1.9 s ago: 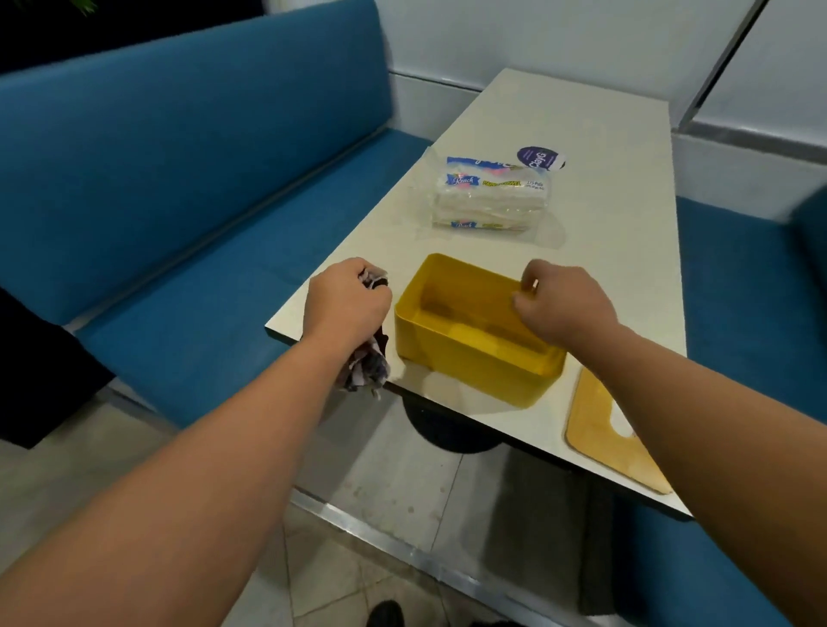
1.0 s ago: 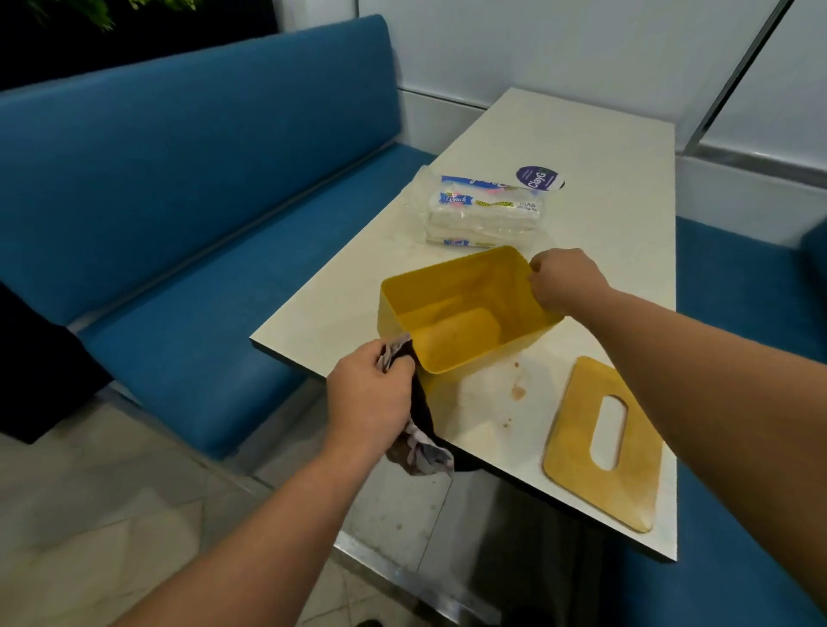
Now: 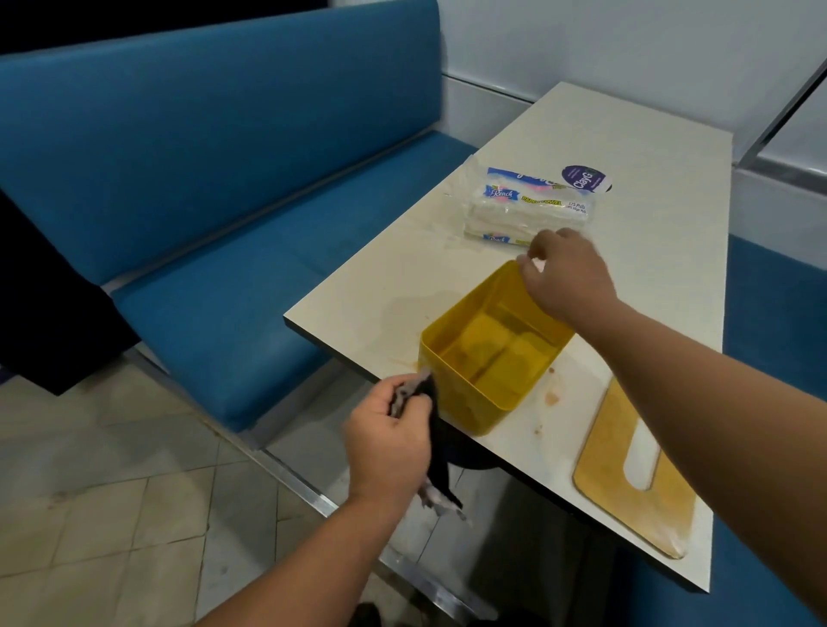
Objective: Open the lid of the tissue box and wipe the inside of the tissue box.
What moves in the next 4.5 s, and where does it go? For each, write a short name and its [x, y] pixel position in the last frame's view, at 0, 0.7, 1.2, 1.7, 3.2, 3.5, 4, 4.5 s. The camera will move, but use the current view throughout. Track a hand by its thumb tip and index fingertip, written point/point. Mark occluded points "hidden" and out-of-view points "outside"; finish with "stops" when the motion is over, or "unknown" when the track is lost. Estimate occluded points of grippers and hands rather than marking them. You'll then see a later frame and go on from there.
black and grey patterned cloth: [435, 450] [408, 434] [418, 410] [412, 413] [425, 422] [418, 436] [434, 433] [429, 428]
left hand: [424, 389]/[434, 375] [386, 382]/[394, 386] [403, 349]/[418, 345] [404, 352]/[416, 342] [405, 361]/[417, 351] [398, 377]/[409, 383] [410, 376]/[419, 373] [406, 373]/[416, 367]
right hand: [522, 254]/[531, 252] [424, 341]/[446, 351] [426, 339]/[455, 351] stops

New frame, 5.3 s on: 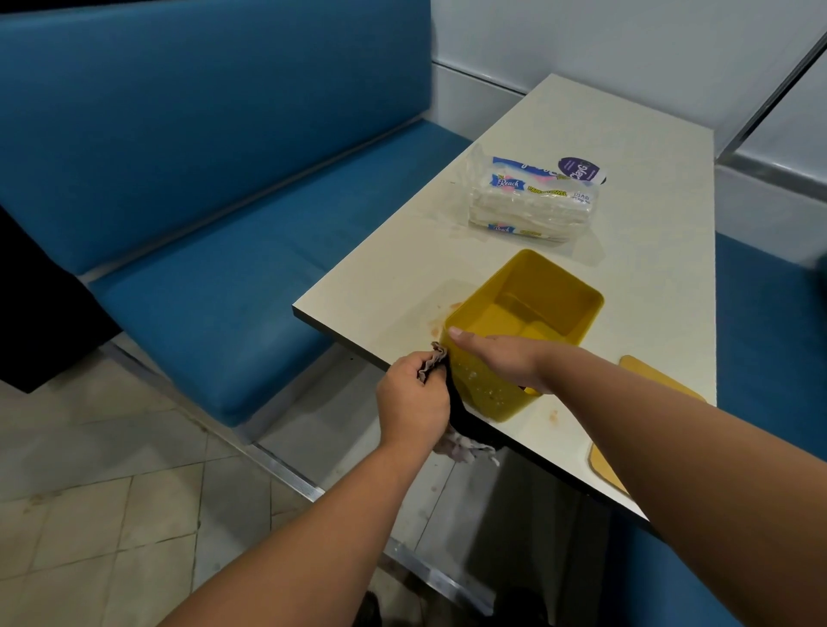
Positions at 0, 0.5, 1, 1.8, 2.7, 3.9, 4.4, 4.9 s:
black and grey patterned cloth: [457, 416] [462, 414] [466, 441] [470, 414] [480, 423] [459, 435] [475, 434] [530, 473]
left hand: [438, 359]/[446, 353] [438, 358]/[448, 357] [443, 379]/[450, 376] [450, 354]/[461, 359] [468, 361]/[478, 357] [431, 380]/[440, 371] [442, 381]/[448, 377] [501, 412]/[507, 408]
right hand: [448, 328]/[468, 338] [447, 327]/[469, 338] [448, 327]/[470, 338] [444, 326]/[460, 336] [436, 326]/[457, 355] [448, 328]/[468, 341] stops

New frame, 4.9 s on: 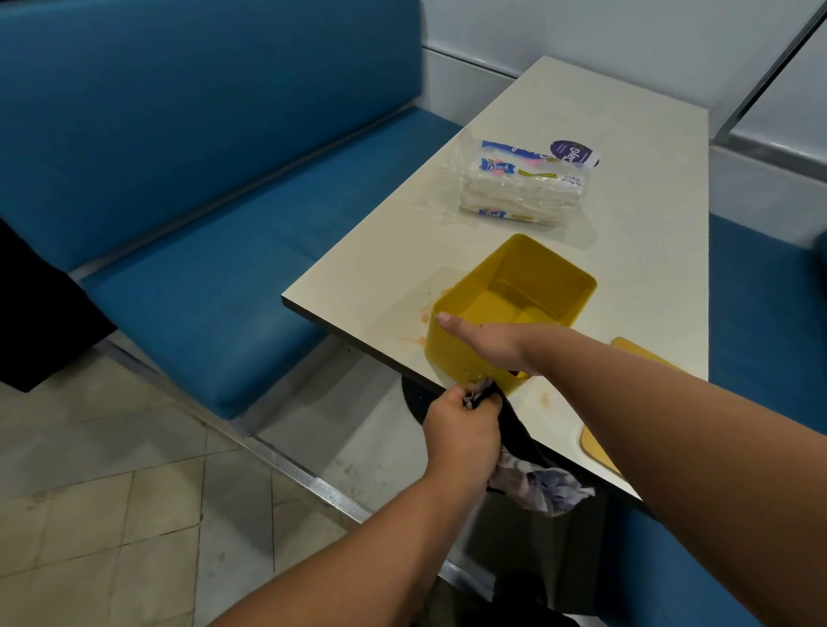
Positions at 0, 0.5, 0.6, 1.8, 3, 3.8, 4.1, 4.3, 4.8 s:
yellow plastic tissue box: [509, 314] [509, 315] [509, 313] [510, 311] [512, 309] [506, 320] [508, 319] [506, 324] [499, 300]
black and grey patterned cloth: [521, 455] [534, 451] [528, 450] [520, 432] [482, 376] [407, 340] [413, 345] [421, 362] [495, 451]
left hand: [492, 396]/[497, 392] [509, 387]/[513, 381] [507, 389]/[512, 382] [492, 378]/[491, 373] [424, 332]/[421, 330] [441, 254]/[424, 268] [460, 275]/[442, 279] [468, 286]/[450, 296] [553, 365]/[537, 367]
right hand: [434, 310]/[459, 329] [435, 311]/[458, 333] [431, 310]/[456, 333] [432, 313]/[458, 332] [436, 314]/[445, 370] [503, 258]/[513, 279] [570, 328]/[571, 348] [570, 333]/[563, 345] [539, 249]/[522, 243]

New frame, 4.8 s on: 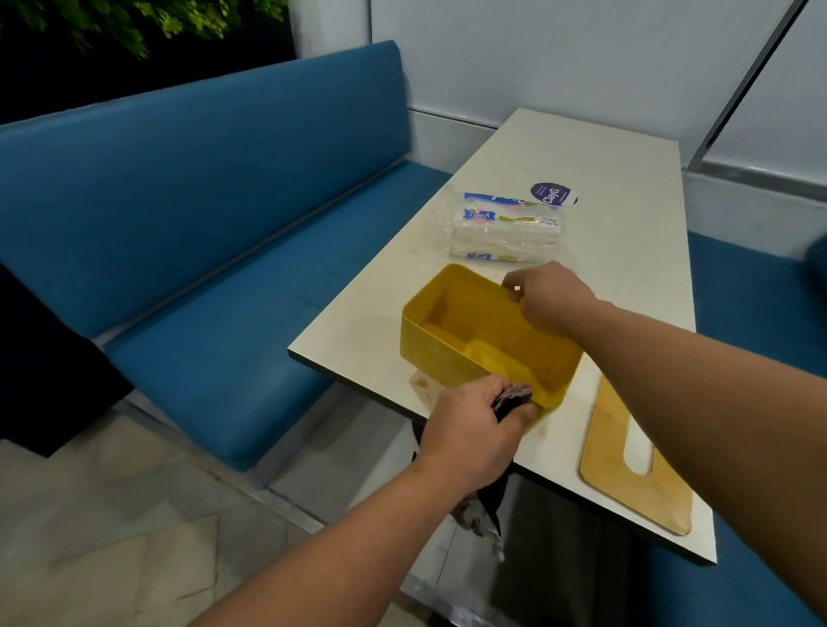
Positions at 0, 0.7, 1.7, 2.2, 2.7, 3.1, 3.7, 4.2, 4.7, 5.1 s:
yellow plastic tissue box: [488, 339] [483, 356] stops
black and grey patterned cloth: [488, 485] [487, 493] [401, 426] [398, 407] [396, 407] [376, 422] [409, 422] [423, 416] [412, 438] [419, 424]
left hand: [534, 399]/[522, 402] [531, 403]/[521, 406] [375, 376]/[387, 381] [384, 349]/[394, 341] [387, 349]/[401, 338] [378, 357]/[392, 345] [389, 364]/[403, 346] [397, 355]/[401, 346] [387, 379]/[400, 380] [391, 367]/[401, 375]
right hand: [519, 290]/[505, 285] [505, 303]/[492, 299] [420, 343]/[437, 353] stops

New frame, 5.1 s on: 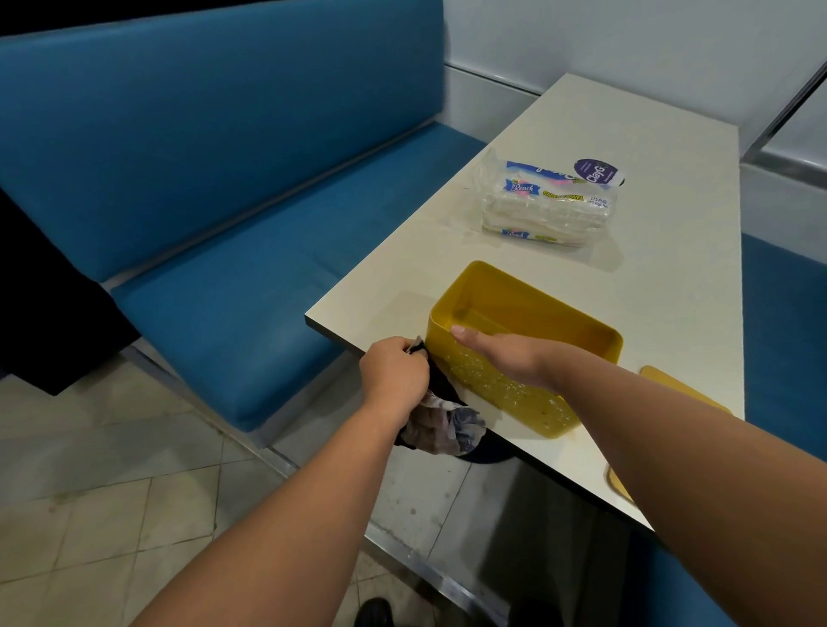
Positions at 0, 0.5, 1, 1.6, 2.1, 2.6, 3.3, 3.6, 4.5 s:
black and grey patterned cloth: [441, 410] [446, 415] [471, 412] [481, 420] [483, 421] [484, 424] [485, 421] [474, 418] [454, 419]
left hand: [415, 346]/[425, 356] [421, 351]/[430, 358] [451, 342]/[452, 337] [468, 354]/[471, 344] [467, 357]/[472, 344] [468, 360]/[473, 347] [455, 355]/[460, 352] [443, 351]/[448, 347] [415, 354]/[422, 347]
right hand: [448, 324]/[459, 335] [450, 324]/[459, 334] [453, 322]/[459, 331] [459, 325]/[469, 334] [453, 328]/[468, 334] [454, 327]/[476, 338] stops

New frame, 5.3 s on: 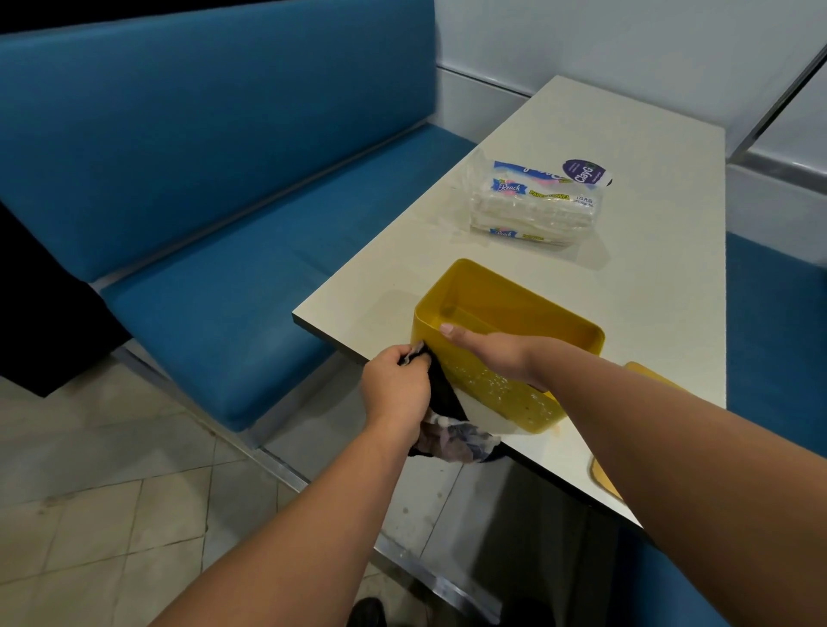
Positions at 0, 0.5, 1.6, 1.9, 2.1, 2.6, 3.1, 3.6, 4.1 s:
black and grey patterned cloth: [448, 415] [452, 420] [455, 428] [436, 420] [459, 421] [428, 414] [456, 423] [480, 450] [479, 451]
left hand: [420, 350]/[428, 350] [427, 357]/[434, 355] [434, 365]/[440, 363] [405, 361]/[413, 359] [432, 361]/[434, 364] [395, 350]/[400, 348] [420, 366]/[426, 364] [455, 388]/[461, 380] [455, 385]/[461, 376]

